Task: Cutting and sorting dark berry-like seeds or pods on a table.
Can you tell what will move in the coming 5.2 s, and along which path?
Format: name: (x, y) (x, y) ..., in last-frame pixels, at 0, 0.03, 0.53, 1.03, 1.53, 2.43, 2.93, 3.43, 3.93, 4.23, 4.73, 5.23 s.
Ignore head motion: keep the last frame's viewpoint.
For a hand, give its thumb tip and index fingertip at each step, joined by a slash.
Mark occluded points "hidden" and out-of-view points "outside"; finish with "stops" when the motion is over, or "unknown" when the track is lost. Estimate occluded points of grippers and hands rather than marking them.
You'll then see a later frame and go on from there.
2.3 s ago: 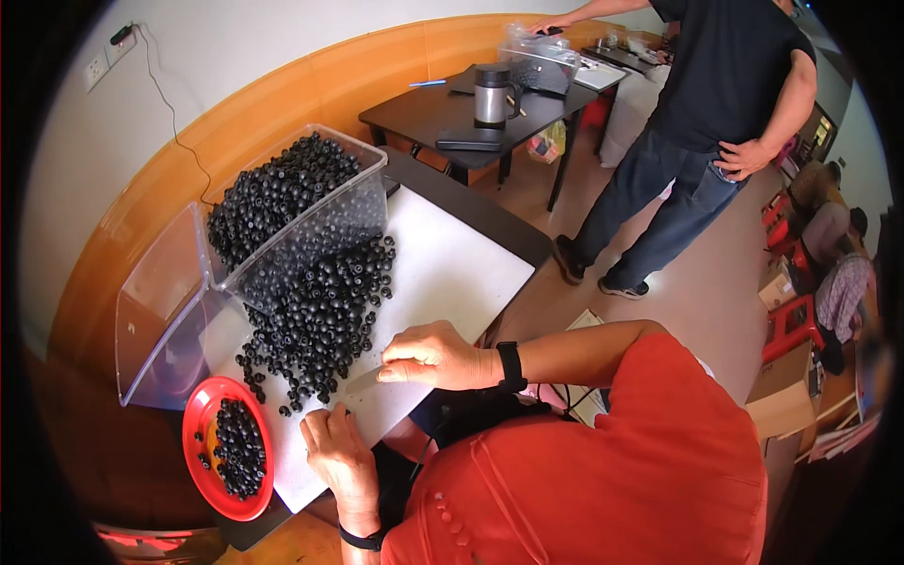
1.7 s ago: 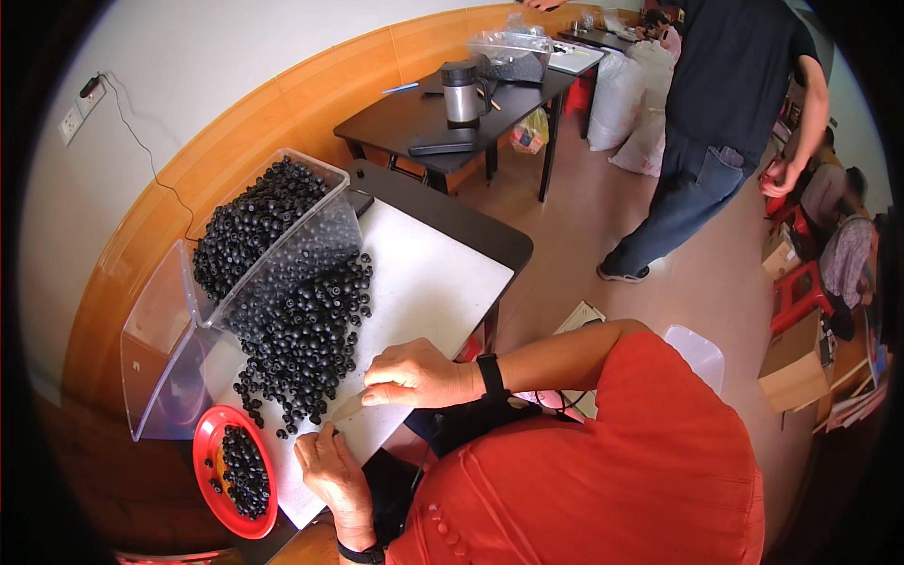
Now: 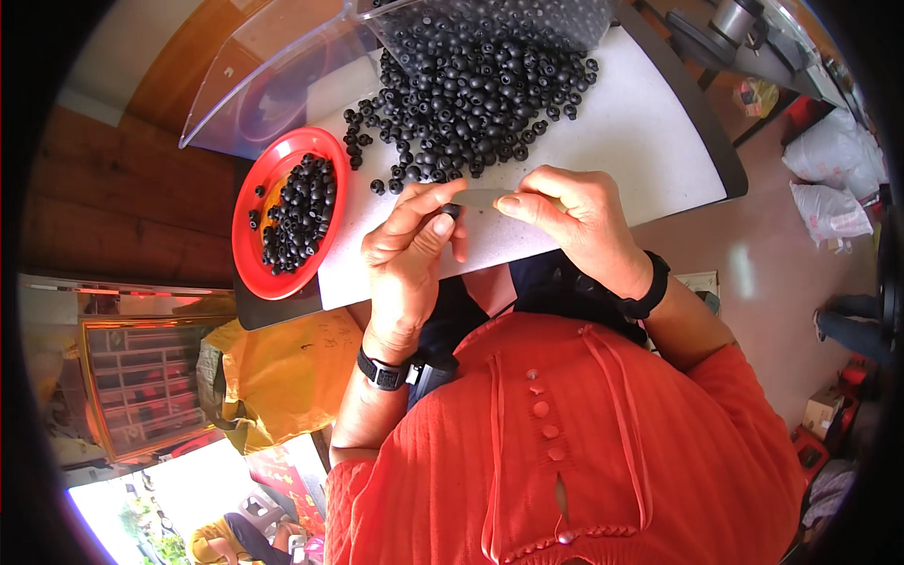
small knife: (492, 199) (492, 199) (488, 202) (491, 199) (485, 211) (519, 172) (506, 175) (494, 178) (519, 162) (516, 167) (510, 176) (506, 185)
right hand: (505, 201)/(518, 200) (504, 201)/(519, 201) (500, 208)/(539, 213) (503, 205)/(527, 205) (500, 215)/(533, 214) (531, 189)/(534, 191) (533, 195)/(534, 190) (525, 191)/(528, 189) (535, 178)/(531, 173) (535, 178)/(535, 178) (533, 184)/(534, 181) (524, 192)/(530, 190)

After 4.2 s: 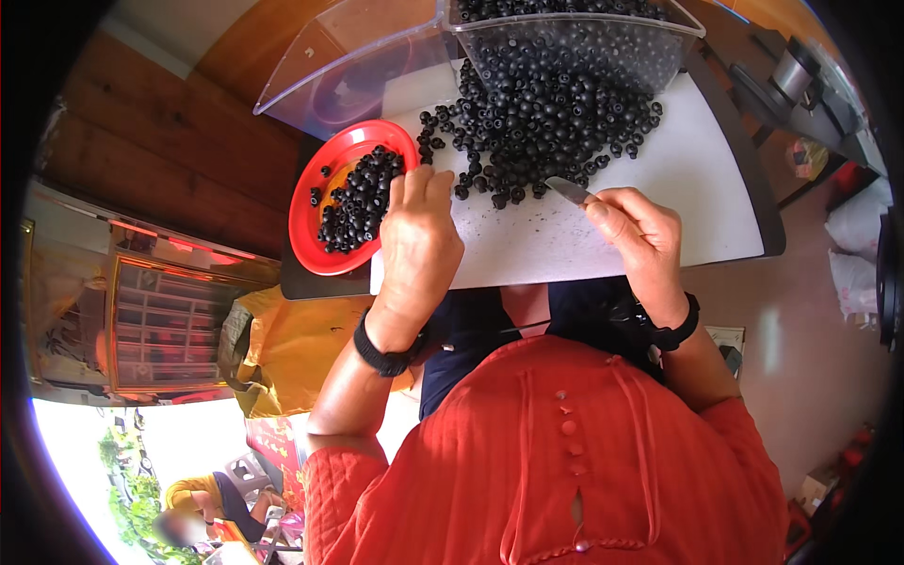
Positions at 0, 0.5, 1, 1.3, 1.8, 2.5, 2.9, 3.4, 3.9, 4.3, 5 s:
small knife: (573, 194) (567, 201) (562, 209) (560, 210) (555, 212) (554, 219) (550, 221) (562, 218) (569, 211) (566, 217) (561, 223)
dark berry: hidden (459, 223) (461, 227) (465, 224) (462, 226) (457, 225) (477, 225) (507, 224) (530, 217) (531, 222) (530, 228)
left hand: (437, 202)/(450, 173) (460, 226)/(458, 210) (457, 244)/(459, 216) (458, 231)/(464, 213) (456, 235)/(448, 221) (445, 231)/(449, 222) (446, 231)/(453, 225) (500, 231)/(510, 211) (526, 224)/(540, 195) (527, 227)/(544, 199) (525, 227)/(542, 207)
right hand: (590, 207)/(589, 207) (587, 212)/(588, 210) (578, 218)/(583, 218) (575, 220)/(582, 219) (573, 221)/(583, 220) (568, 228)/(581, 224) (565, 231)/(580, 225) (576, 224)/(586, 225) (583, 217)/(601, 227) (578, 221)/(601, 229) (572, 232)/(597, 233)

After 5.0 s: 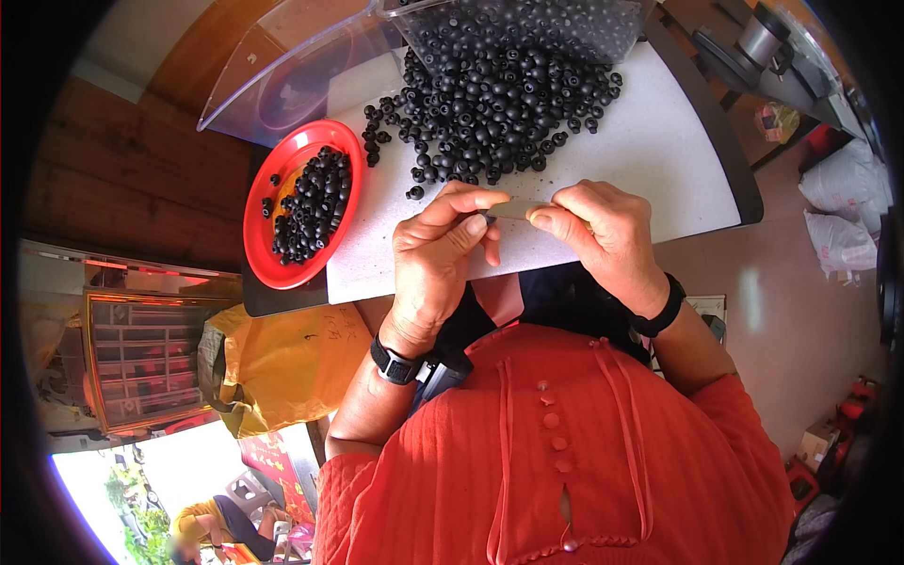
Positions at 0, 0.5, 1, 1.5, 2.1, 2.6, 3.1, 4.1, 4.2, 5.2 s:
small knife: (521, 209) (523, 213) (528, 224) (530, 223) (529, 223) (527, 226) stops
red plastic plate: (304, 203) (304, 203) (304, 203) (304, 203) (316, 207) (222, 147) (241, 35) (178, 29) (176, 49) (336, 192)
batch of cut dark berries: (314, 206) (314, 206) (314, 206) (314, 206) (330, 205) (226, 137) (255, 28) hidden hidden hidden
left hand: (482, 217)/(498, 194) (485, 221)/(501, 198) (284, 216)/(271, 199) (244, 250)/(231, 251) (275, 253)/(283, 252) (158, 220)/(177, 209) (197, 66)/(200, 72) (129, 89)/(127, 93) (133, 109)/(131, 111) (282, 253)/(265, 235)
right hand: (533, 217)/(561, 216) (541, 216)/(563, 216) (542, 221)/(563, 219) (543, 222)/(563, 221) (541, 221)/(562, 220) (540, 223)/(559, 222) (540, 235)/(555, 225) (542, 226)/(557, 220) stops

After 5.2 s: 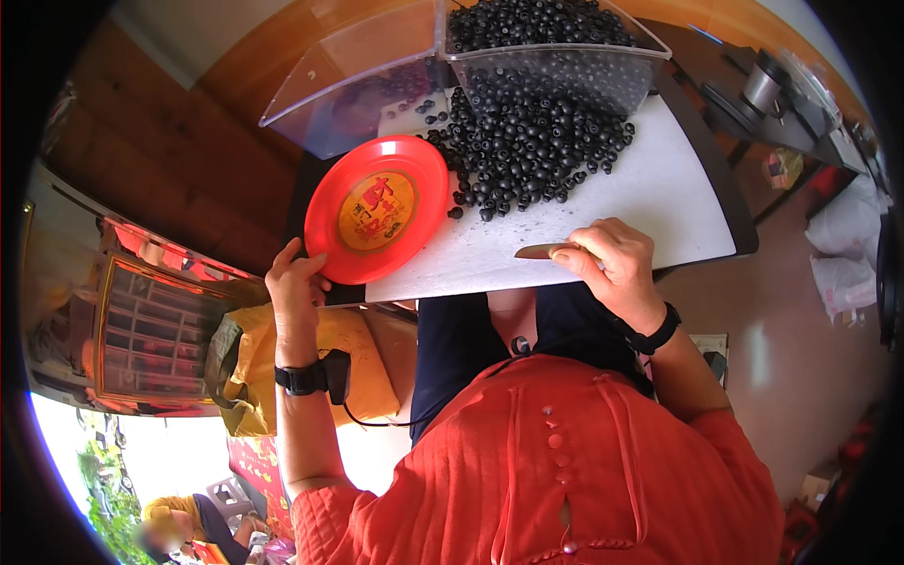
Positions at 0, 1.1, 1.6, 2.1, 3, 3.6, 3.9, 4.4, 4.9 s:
small knife: (544, 251) (542, 253) (545, 250) (550, 231) (556, 226) (555, 225) (554, 229) (561, 229) (559, 223)
dark berry: hidden hidden (504, 229) (511, 227) (527, 227) (523, 229) (523, 230) (474, 215) (389, 208)
left hand: (320, 256)/(303, 240) (481, 222)/(478, 213) (495, 233)/(495, 228) (501, 236)/(505, 222) (519, 232)/(534, 214) (518, 232)/(533, 208) (517, 231)/(533, 210) (465, 221)/(477, 198) (485, 223)/(488, 208)
right hand: (557, 252)/(577, 248) (556, 256)/(576, 250) (558, 253)/(578, 247) (565, 236)/(580, 239) (571, 229)/(585, 237) (567, 229)/(584, 236) (566, 233)/(584, 237) (574, 234)/(586, 236) (575, 228)/(586, 233)

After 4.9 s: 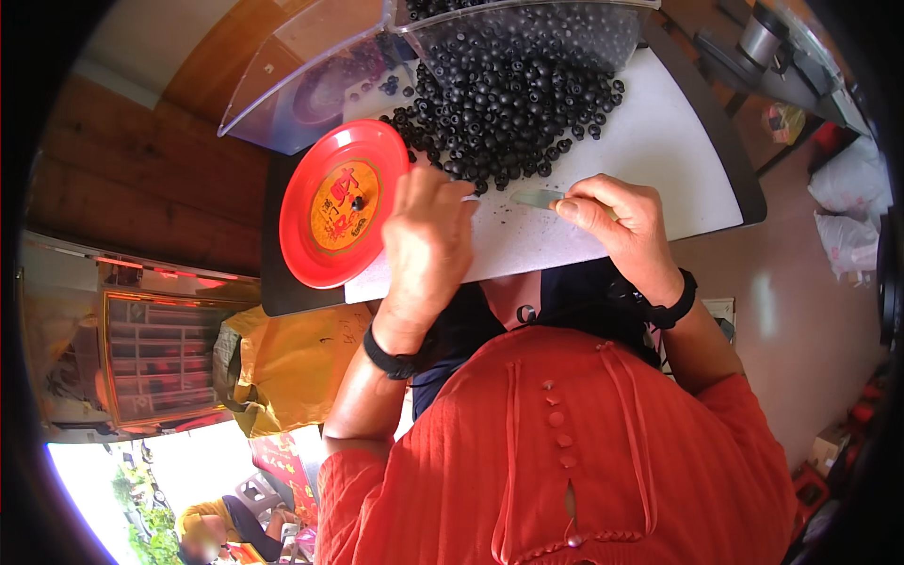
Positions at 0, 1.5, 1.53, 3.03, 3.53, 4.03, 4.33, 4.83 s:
dark berry: hidden (505, 210) (504, 210) (505, 208) (367, 199) (363, 208) stops
left hand: (463, 204)/(463, 189) (502, 221)/(508, 202) (503, 222)/(510, 203) (498, 211)/(517, 189) (367, 206)/(371, 182) (500, 185)/(494, 173) (498, 188)/(490, 177) (496, 201)/(495, 187)
right hand: (562, 204)/(575, 208) (553, 207)/(568, 205) (552, 208)/(568, 206) (551, 212)/(567, 209) (558, 206)/(573, 206) (573, 190)/(578, 193) stops

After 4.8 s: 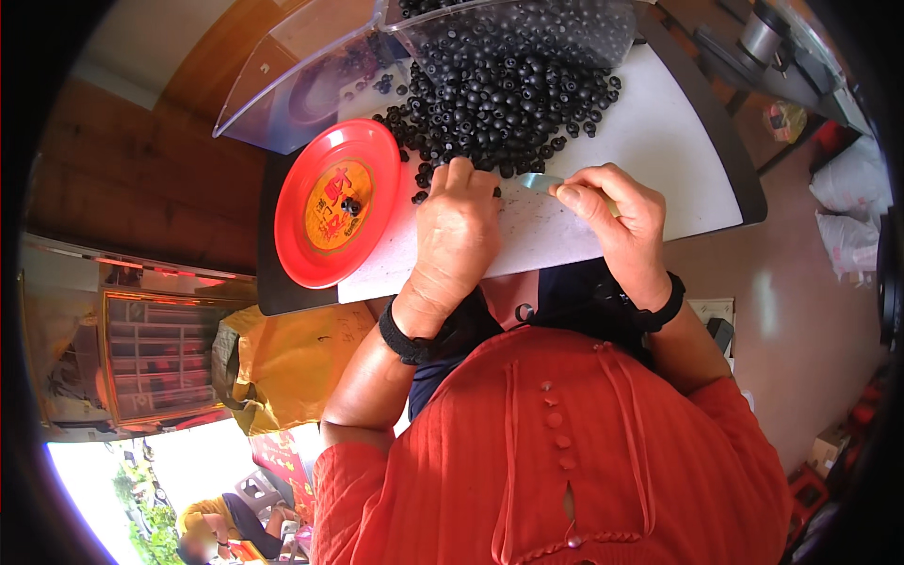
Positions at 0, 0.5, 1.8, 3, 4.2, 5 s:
small knife: (542, 184) (533, 195) (528, 200) (528, 203) (533, 213) (536, 210)
left hand: (489, 200)/(488, 186) (486, 204)/(495, 187) (494, 210)/(508, 189) (496, 212)/(509, 189) (482, 203)/(464, 148) (466, 235)/(462, 214)
right hand: (561, 188)/(570, 189) (550, 195)/(567, 198) (544, 203)/(562, 202) (545, 204)/(566, 202) (553, 210)/(568, 208) (553, 207)/(569, 205)

